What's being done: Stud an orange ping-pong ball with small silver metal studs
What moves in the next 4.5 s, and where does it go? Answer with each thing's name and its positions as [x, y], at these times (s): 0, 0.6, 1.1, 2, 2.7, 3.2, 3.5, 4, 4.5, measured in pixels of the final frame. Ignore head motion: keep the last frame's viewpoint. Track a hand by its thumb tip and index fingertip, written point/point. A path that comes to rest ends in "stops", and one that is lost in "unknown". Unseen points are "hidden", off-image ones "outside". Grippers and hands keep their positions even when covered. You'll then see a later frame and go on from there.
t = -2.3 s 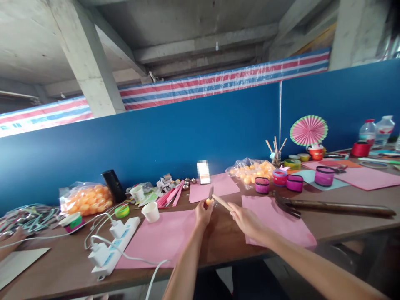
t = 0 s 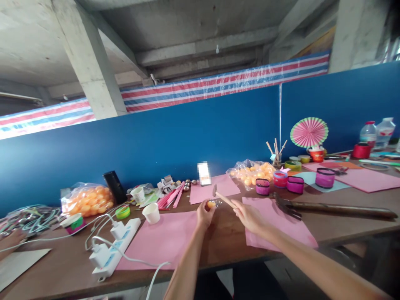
orange ping-pong ball with silver studs: [211, 205] [211, 204] [210, 201] [212, 207] [209, 219] stops
small hammer with light wooden handle: [235, 207] [254, 201] [260, 207] [261, 208] stops
left hand: [214, 206]/[211, 200] [215, 206]/[211, 200] [214, 202]/[209, 197] [216, 207]/[212, 203] [212, 221]/[209, 214] stops
right hand: [237, 209]/[231, 202] [257, 203]/[249, 198] [257, 203]/[254, 204] [252, 207]/[254, 203] [256, 205]/[254, 203] [255, 204]/[254, 204] unknown

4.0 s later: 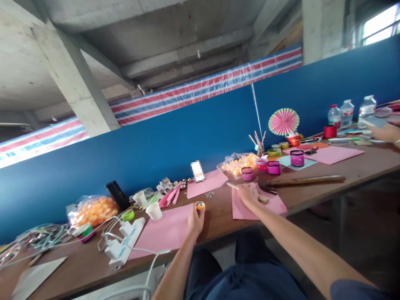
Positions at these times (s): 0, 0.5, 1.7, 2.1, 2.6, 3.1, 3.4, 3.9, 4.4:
orange ping-pong ball with silver studs: [200, 207] [201, 207] [197, 206] [198, 204] [202, 206] [199, 198] [203, 197] [205, 196] [204, 191]
left hand: [203, 208]/[201, 204] [204, 209]/[201, 203] [200, 207]/[196, 203] [202, 209]/[198, 203] [204, 207]/[201, 201] [201, 198]/[199, 195] [204, 198]/[202, 194] [207, 197]/[204, 192] [207, 191]/[203, 187]
right hand: [243, 189]/[241, 190] [240, 188]/[239, 189] [217, 272]/[216, 271] [229, 278]/[229, 277] [215, 196]/[215, 197] [213, 194]/[215, 195] [215, 194]/[216, 195] [216, 194]/[215, 195] [214, 191]/[213, 192]

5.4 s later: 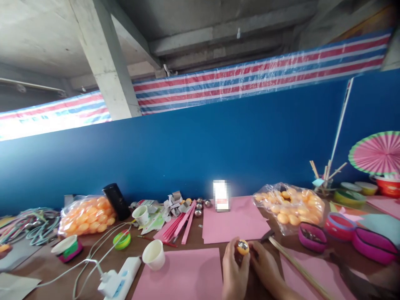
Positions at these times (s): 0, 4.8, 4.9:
orange ping-pong ball with silver studs: [242, 247] hidden [226, 243]

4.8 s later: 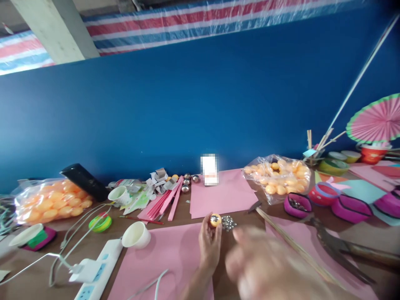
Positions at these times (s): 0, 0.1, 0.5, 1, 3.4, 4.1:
orange ping-pong ball with silver studs: hidden [213, 220] [215, 220] [217, 221] hidden [222, 224]

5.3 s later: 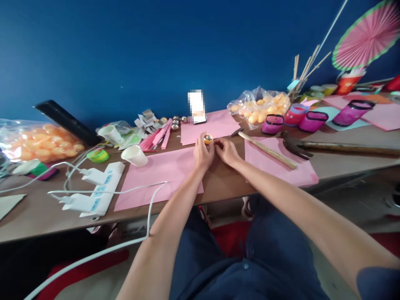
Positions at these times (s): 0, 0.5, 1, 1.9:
right hand: [216, 146]/[211, 144] [216, 146]/[210, 145] [216, 149]/[214, 149] [226, 196]/[219, 194]

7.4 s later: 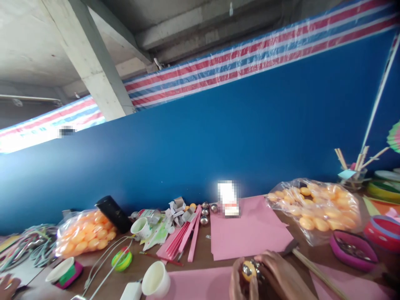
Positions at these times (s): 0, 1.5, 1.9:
orange ping-pong ball with silver studs: [249, 270] outside [242, 268]
left hand: [252, 275]/[242, 259] outside/[273, 287] [249, 275]/[240, 256]

